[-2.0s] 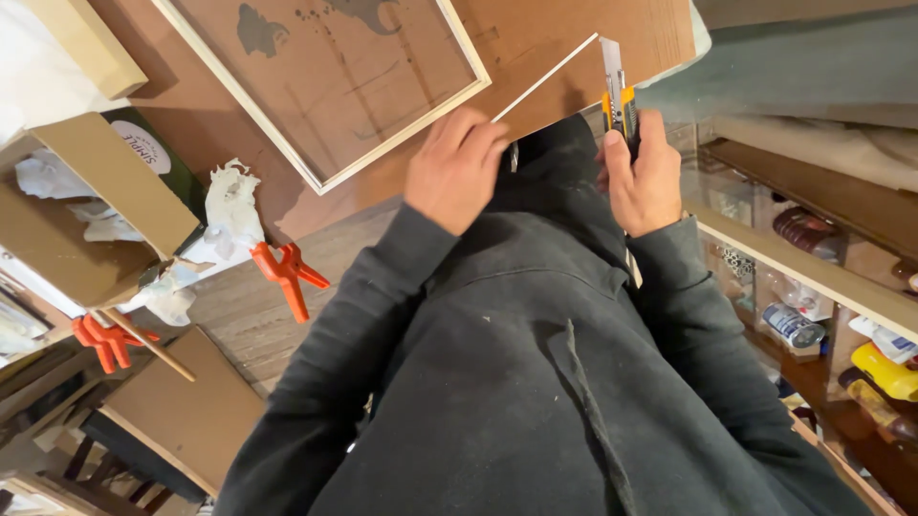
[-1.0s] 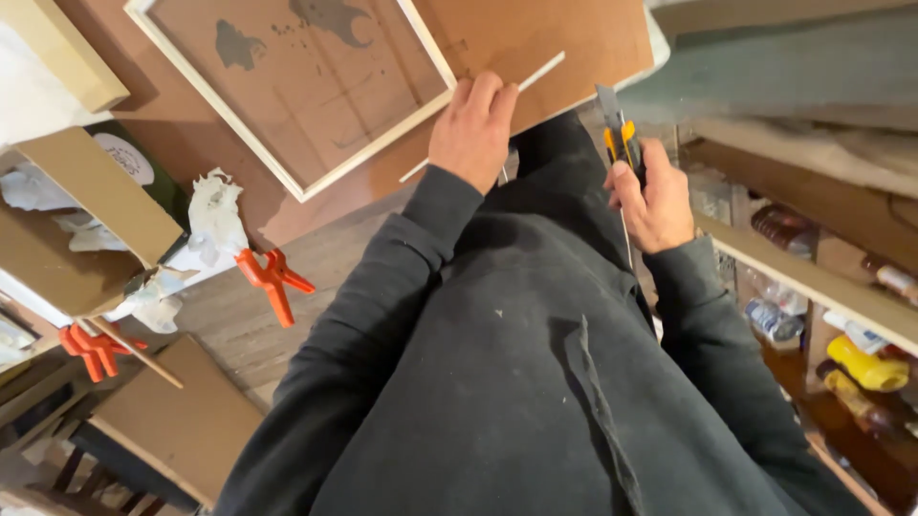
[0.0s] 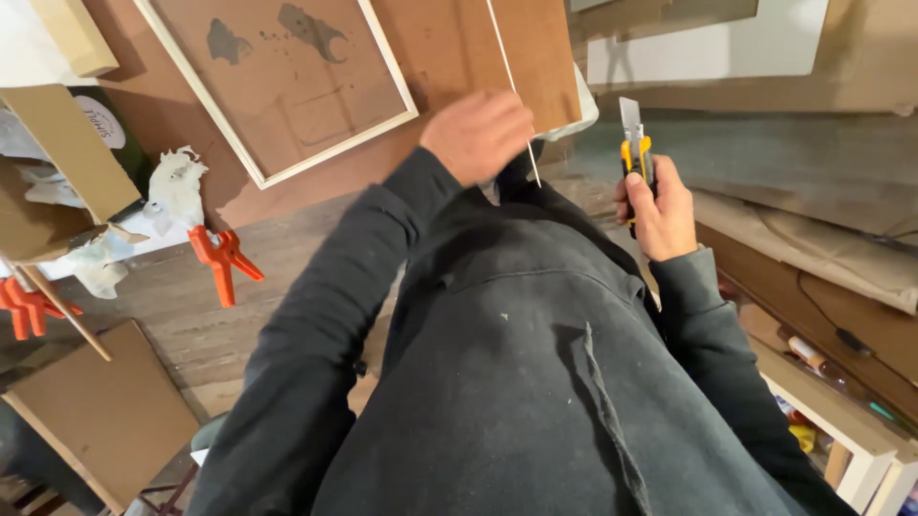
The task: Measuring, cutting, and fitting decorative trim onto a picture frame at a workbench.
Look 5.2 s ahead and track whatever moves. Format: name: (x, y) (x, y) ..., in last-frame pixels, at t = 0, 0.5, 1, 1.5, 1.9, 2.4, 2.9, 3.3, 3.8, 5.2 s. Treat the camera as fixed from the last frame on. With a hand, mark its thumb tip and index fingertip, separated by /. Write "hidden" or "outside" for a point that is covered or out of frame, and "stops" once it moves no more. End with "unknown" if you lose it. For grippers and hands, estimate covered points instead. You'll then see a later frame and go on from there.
thin white trim strip: (512, 86) (495, 50) (511, 44) (510, 46) (510, 49) (511, 51) (506, 52) stops
yellow and black utility knife: (638, 162) (589, 170) (566, 164) (570, 162) (559, 161) stops
left hand: (513, 140)/(523, 127) (494, 95)/(501, 79) (503, 115)/(511, 101) (499, 113)/(512, 99) (501, 115)/(512, 102) (499, 114)/(513, 101) stops
right hand: (633, 176)/(629, 169) (589, 189)/(598, 171) (566, 181)/(571, 154) (566, 179)/(575, 153) (559, 178)/(567, 153) (559, 177)/(567, 151) stops

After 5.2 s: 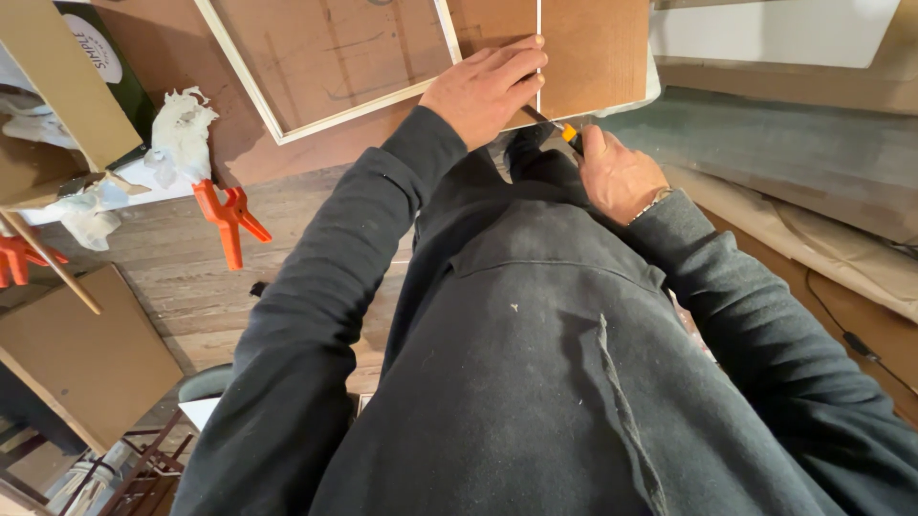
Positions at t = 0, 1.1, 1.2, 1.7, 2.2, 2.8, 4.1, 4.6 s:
thin white trim strip: (539, 23) (526, 19) (528, 17) (596, 22) (600, 65) (541, 93) (448, 100) (445, 101)
yellow and black utility knife: (578, 142) (659, 184) (661, 180) (727, 49) outside stops
left hand: (517, 93)/(533, 75) (520, 79)/(520, 62) (526, 79)/(519, 60) (528, 97)/(523, 96) (538, 130)/(534, 130) (458, 121)/(458, 115) (353, 114)/(330, 100) (358, 114)/(332, 97)
right hand: (582, 158)/(593, 144) (647, 200)/(664, 176) (649, 197)/(666, 173) (705, 67)/(729, 30) unknown

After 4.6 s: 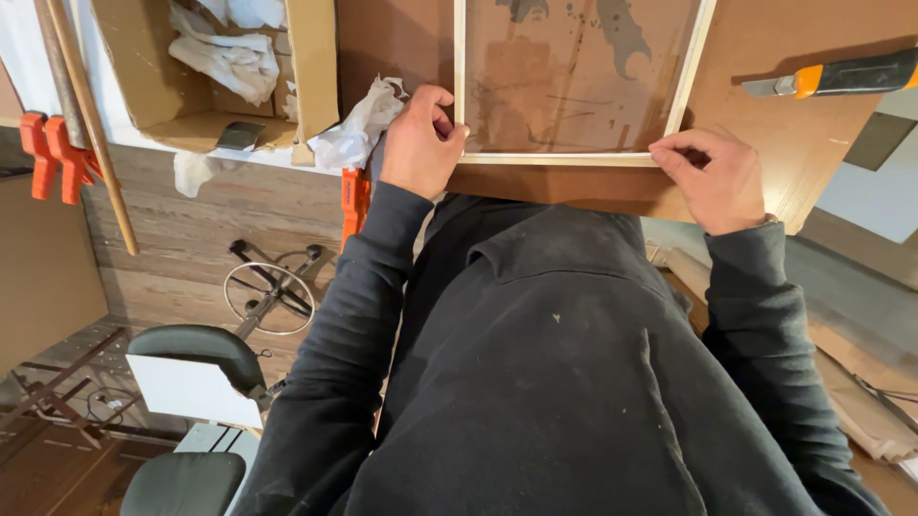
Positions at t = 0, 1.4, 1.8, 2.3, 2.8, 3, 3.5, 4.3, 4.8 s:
thin white trim strip: (562, 155) (587, 147) (566, 150) (573, 147) (572, 147) (570, 148) (562, 150) (588, 148) (589, 147)
left hand: (464, 130)/(446, 105) (512, 122)/(508, 112) (663, 168)/(672, 152) (653, 161)/(661, 154) (653, 165)/(662, 151) (648, 168)/(659, 153) (632, 169)/(642, 153) (478, 140)/(465, 113) (470, 136)/(458, 111)
right hand: (657, 155)/(660, 148) (688, 157)/(700, 127) (691, 162)/(688, 131) (693, 161)/(687, 143) (684, 157)/(687, 145) (685, 161)/(686, 149) (684, 163)/(686, 152) (686, 157)/(694, 151) (690, 155)/(697, 149)

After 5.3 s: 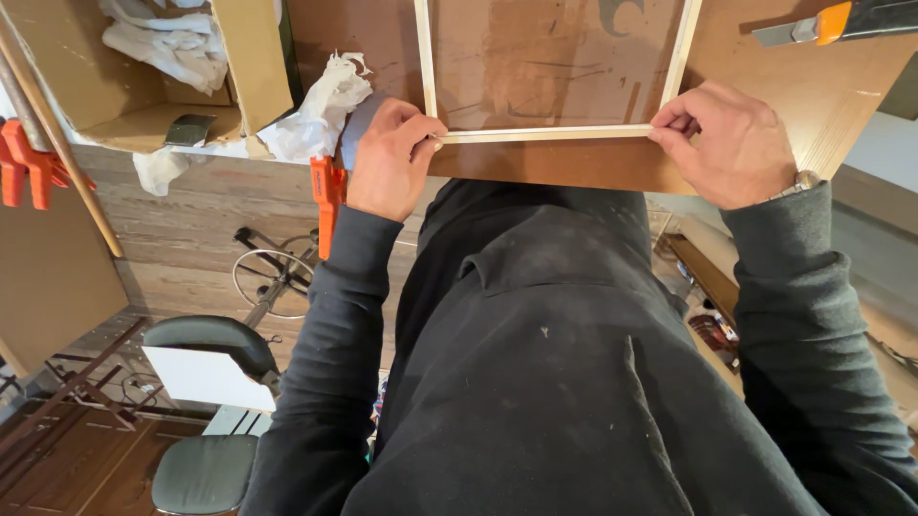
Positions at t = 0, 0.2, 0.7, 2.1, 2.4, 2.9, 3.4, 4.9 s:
thin white trim strip: (545, 132) (543, 133) (547, 134) (548, 129) (566, 133) (557, 131) (548, 132) (546, 134)
right hand: (656, 132)/(665, 125) (656, 132)/(664, 124) (660, 130)/(668, 127) (678, 122)/(664, 119) (725, 135)/(712, 134) (699, 114)/(715, 108) (672, 119)/(690, 108) (667, 128)/(682, 119)

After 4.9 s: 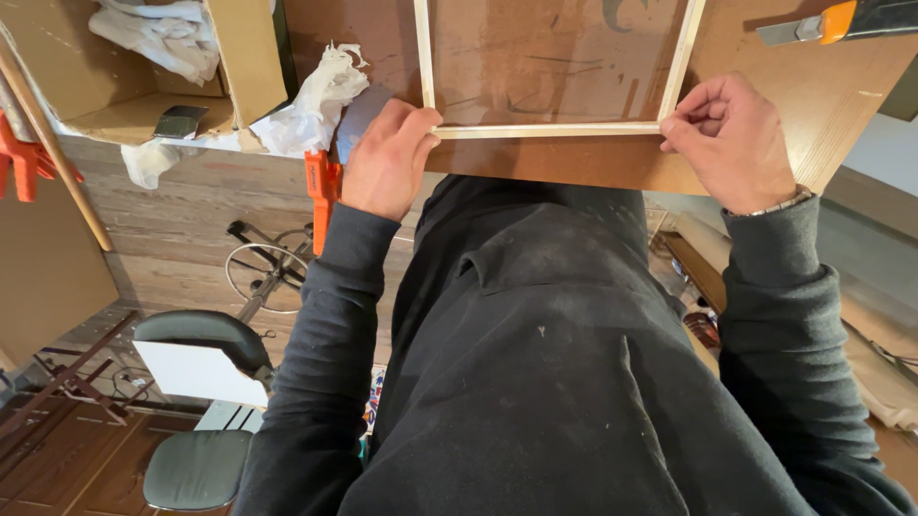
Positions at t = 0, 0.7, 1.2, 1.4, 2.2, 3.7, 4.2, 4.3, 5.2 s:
thin white trim strip: (548, 128) (574, 124) (546, 119) (550, 120) (552, 121) (544, 121) (537, 122) (538, 121) (525, 118)
left hand: (434, 139)/(431, 120) (502, 142)/(518, 130) (463, 131)/(480, 119) (473, 130)/(488, 123) (484, 133)/(498, 123) (478, 135)/(494, 123) (475, 134)/(493, 122) (476, 135)/(493, 122) (448, 137)/(426, 112)
right hand: (671, 122)/(687, 112) (700, 118)/(714, 111) (701, 107)/(716, 99) (698, 107)/(711, 97) (676, 114)/(691, 99) (647, 125)/(660, 130) (642, 123)/(654, 130) stops

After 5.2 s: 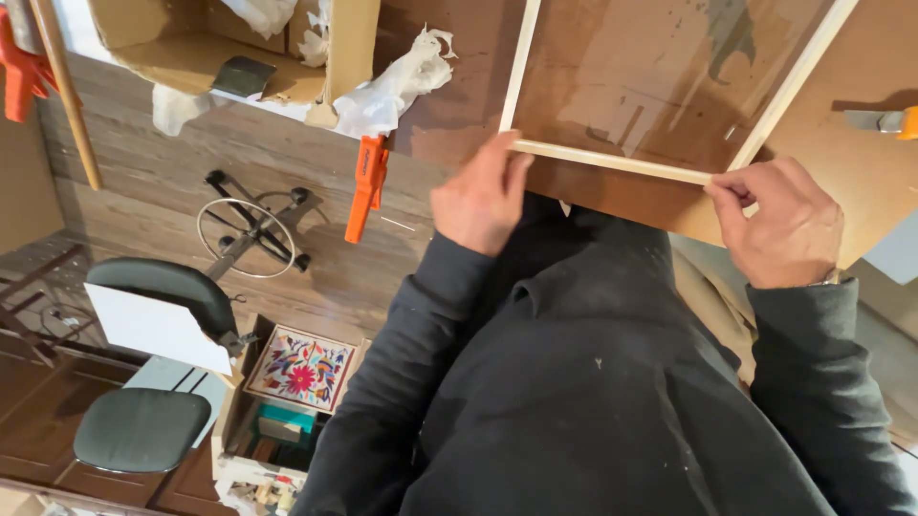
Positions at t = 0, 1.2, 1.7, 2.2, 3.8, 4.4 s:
thin white trim strip: (614, 161) (605, 152) (606, 149) (609, 154) (611, 168) (567, 159)
yellow and black utility knife: (904, 123) (904, 123) (904, 123) (904, 123) hidden (627, 243)
left hand: (535, 163)/(522, 134) (500, 145)/(495, 141) (499, 148)/(489, 140) (488, 162)/(509, 130) (500, 176)/(515, 138) (493, 176)/(500, 141)

